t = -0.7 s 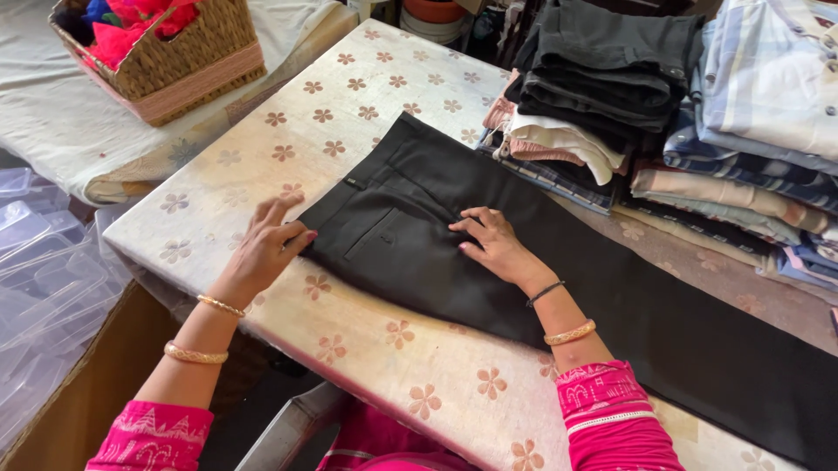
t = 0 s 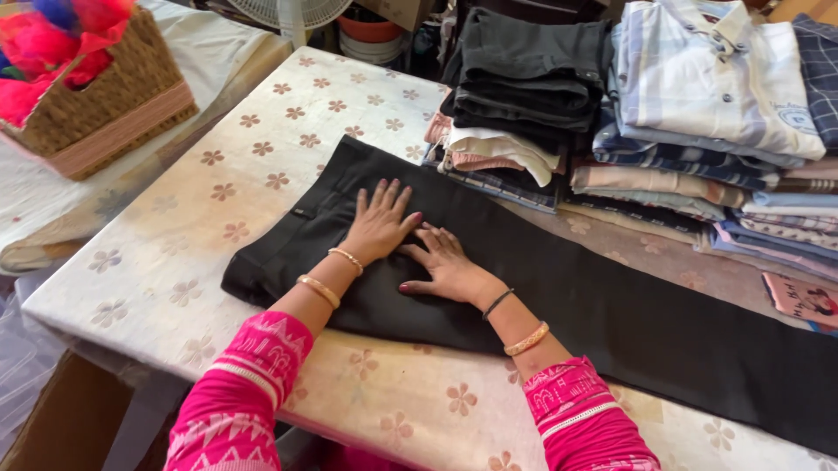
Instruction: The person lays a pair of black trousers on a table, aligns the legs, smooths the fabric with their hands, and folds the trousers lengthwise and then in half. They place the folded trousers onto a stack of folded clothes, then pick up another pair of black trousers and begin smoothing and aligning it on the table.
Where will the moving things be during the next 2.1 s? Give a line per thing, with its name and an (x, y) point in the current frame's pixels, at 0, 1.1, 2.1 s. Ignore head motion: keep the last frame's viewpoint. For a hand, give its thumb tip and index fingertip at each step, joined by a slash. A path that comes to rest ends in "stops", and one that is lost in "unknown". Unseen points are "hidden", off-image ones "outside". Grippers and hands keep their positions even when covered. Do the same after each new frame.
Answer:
black trousers: (550, 281) (507, 288) (507, 288)
left hand: (419, 219)/(408, 189) (388, 214)/(371, 176) (387, 213)/(371, 178)
right hand: (402, 289)/(400, 248) (442, 356)/(426, 319) (765, 347)/(798, 347)

